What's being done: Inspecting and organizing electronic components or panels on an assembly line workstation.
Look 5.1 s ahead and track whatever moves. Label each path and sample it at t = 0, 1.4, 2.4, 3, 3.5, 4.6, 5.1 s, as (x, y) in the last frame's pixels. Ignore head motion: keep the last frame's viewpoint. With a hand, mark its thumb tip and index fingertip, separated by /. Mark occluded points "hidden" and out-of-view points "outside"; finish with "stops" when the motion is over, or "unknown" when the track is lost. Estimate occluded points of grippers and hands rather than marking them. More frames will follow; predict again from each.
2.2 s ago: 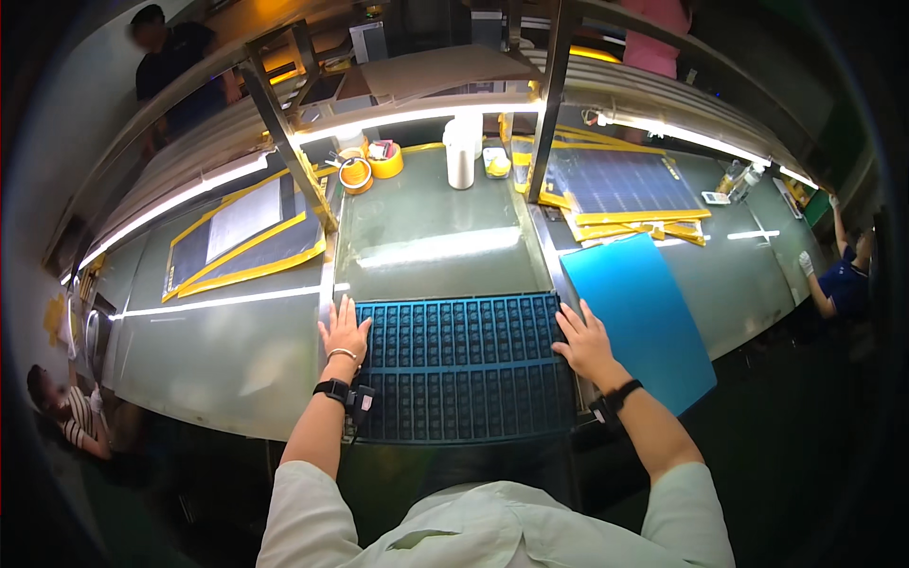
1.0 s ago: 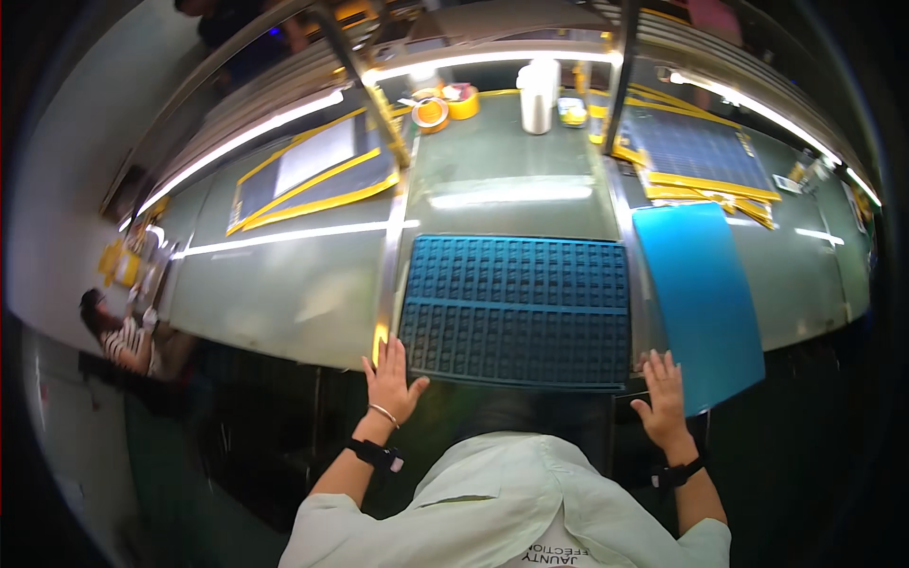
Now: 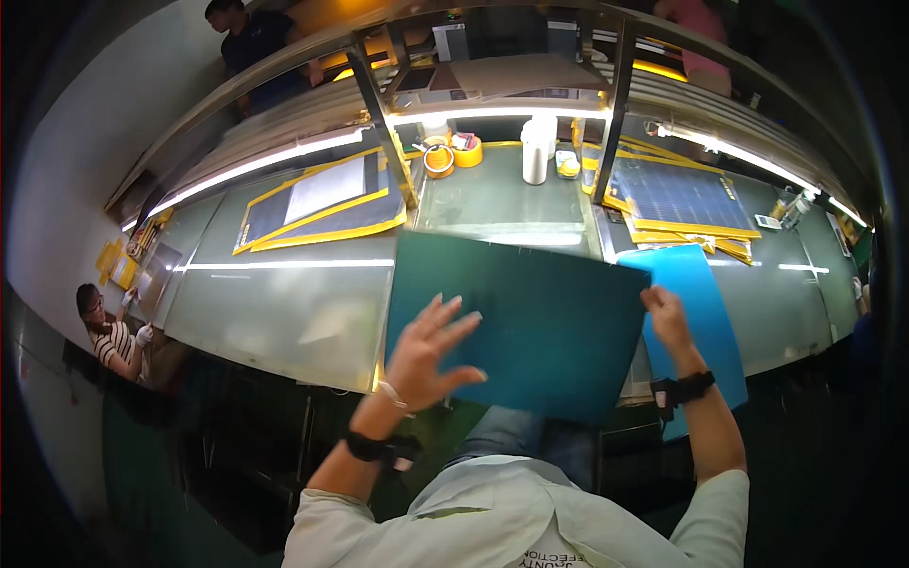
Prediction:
blue panel: (514, 324) (511, 344) stops
blue panel: (696, 327) (673, 343) (686, 346) stops
clear film with black circuit pattern: hidden (677, 344) (676, 332) (565, 305) (512, 343) stops
left hand: (470, 383)/(462, 322) (624, 353)/(658, 373) (632, 341)/(640, 374) (451, 320)/(455, 320) (390, 381)/(389, 378) (397, 398)/(388, 386) (396, 402)/(390, 382)
right hand: (646, 294)/(648, 298) (620, 441)/(634, 426) (729, 414)/(731, 409) (648, 417)/(648, 405) (611, 411)/(617, 415) (616, 411)/(623, 416) (611, 330)/(607, 308)

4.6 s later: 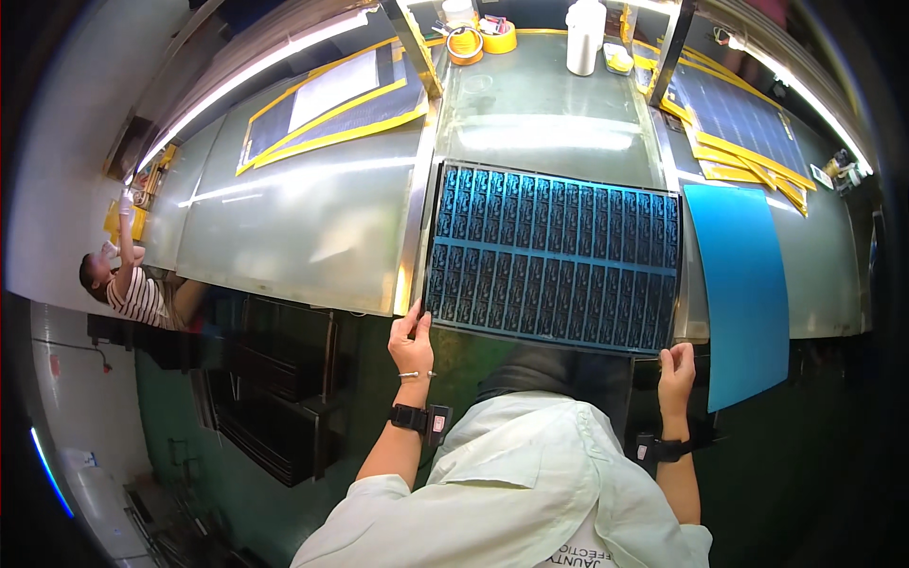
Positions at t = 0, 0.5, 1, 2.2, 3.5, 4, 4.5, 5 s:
clear film with black circuit pattern: (554, 256) (557, 261) (550, 265) (553, 274) (573, 245) (546, 252) (563, 236) (560, 253)
left hand: (428, 316)/(417, 304) (427, 322)/(420, 299) (447, 290)/(432, 250) (423, 322)/(411, 293) (419, 322)/(420, 330) (417, 321)/(420, 328) (427, 320)/(430, 327) (425, 317)/(428, 326)
right hand: (666, 351)/(672, 357) (670, 256)/(669, 229) (668, 226)/(670, 202) (672, 243)/(675, 216) (686, 348)/(686, 346) (667, 333)/(674, 338) (696, 351)/(695, 351) (680, 330)/(683, 332)

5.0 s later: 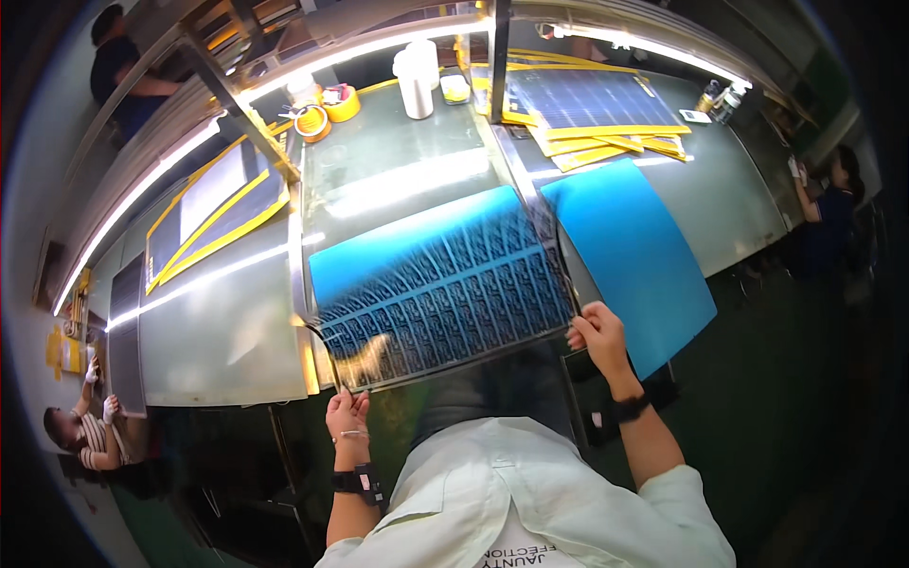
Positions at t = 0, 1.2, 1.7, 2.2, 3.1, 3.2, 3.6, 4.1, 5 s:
blue panel: (433, 284) (433, 284) (433, 284) (433, 284) (433, 284) (433, 284) (429, 316) outside hidden
clear film with black circuit pattern: (443, 291) (433, 296) (437, 303) (437, 303) (437, 303) (437, 303) (435, 309) outside hidden
left hand: (341, 388)/(346, 395) (332, 390)/(338, 396) (343, 374)/(321, 362) (347, 275)/(325, 252) (351, 339)/(314, 320) (354, 381)/(318, 363) (320, 381)/(332, 382) (477, 337)/(478, 294) (439, 353)/(440, 356)
right hand: (576, 321)/(580, 321) (549, 279)/(538, 256) (525, 221)/(517, 198) (530, 225)/(521, 199) (580, 363)/(576, 350) (582, 349)/(574, 349) (559, 359)/(553, 354) (713, 118)/(700, 93) (669, 291)/(679, 299)

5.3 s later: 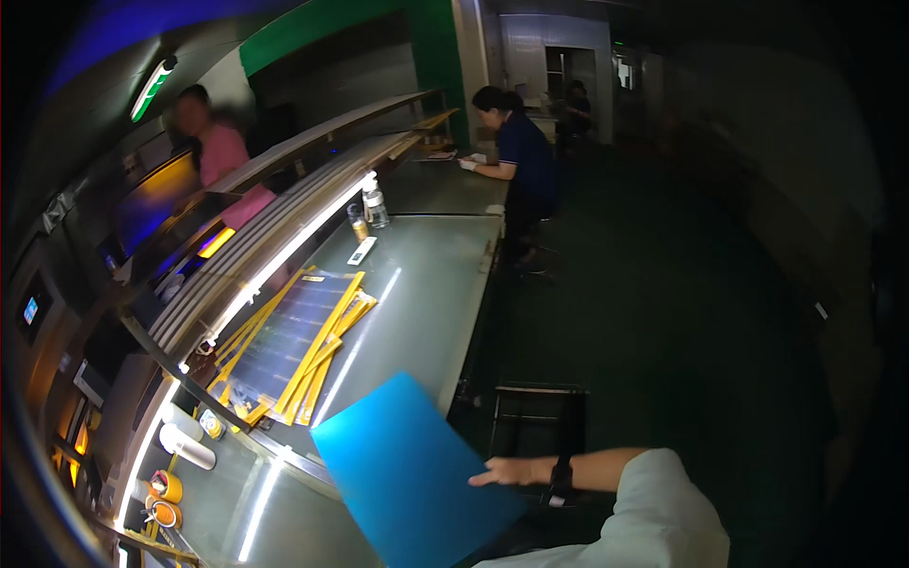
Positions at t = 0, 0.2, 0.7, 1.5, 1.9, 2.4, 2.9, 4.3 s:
blue panel: (412, 476) (426, 458) (591, 387) (531, 427) (525, 424) (531, 427) (519, 429) hidden
right hand: (471, 480)/(472, 484) (491, 477)/(492, 484) (585, 436)/(592, 440) (529, 466)/(535, 468) (525, 462)/(530, 465) (526, 473)/(532, 472) (520, 465)/(524, 472) (569, 421)/(577, 428)

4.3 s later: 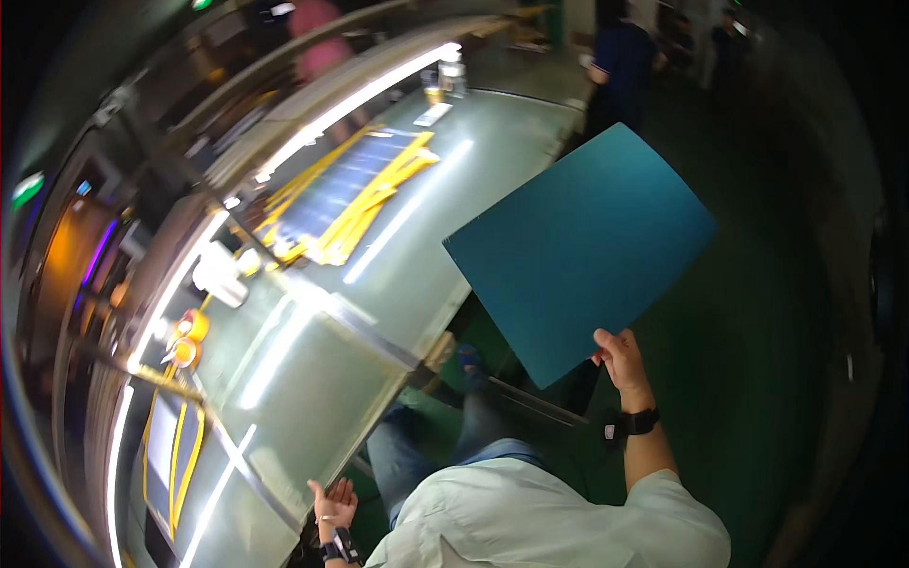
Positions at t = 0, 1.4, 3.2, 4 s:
blue panel: (582, 248) (329, 404) (330, 423) (330, 423)
left hand: (305, 480)/(336, 481) (347, 526)/(359, 517) outside (271, 538)/(247, 545)
right hand: (593, 334)/(599, 346) (382, 409)/(362, 416) (415, 331)/(399, 316) (443, 316)/(426, 298)

